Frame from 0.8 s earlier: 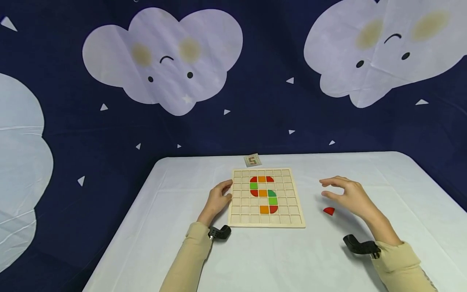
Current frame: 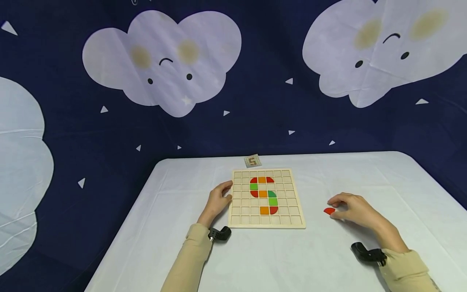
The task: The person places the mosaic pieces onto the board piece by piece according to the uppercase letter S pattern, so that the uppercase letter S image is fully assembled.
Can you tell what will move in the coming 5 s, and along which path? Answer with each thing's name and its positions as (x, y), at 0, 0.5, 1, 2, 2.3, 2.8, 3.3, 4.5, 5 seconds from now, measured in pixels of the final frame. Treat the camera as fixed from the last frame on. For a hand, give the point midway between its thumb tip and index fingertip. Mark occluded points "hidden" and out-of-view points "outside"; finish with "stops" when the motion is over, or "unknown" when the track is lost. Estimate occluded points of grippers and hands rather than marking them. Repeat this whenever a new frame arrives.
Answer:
red quarter-circle mosaic piece: (329, 211) (328, 208) (327, 206) (326, 197) (316, 190) (273, 190) (257, 196) (255, 210) (254, 210)
right hand: (330, 210) (329, 204) (324, 205) (327, 198) (316, 189) (274, 189) (257, 196) (253, 209) (253, 209)

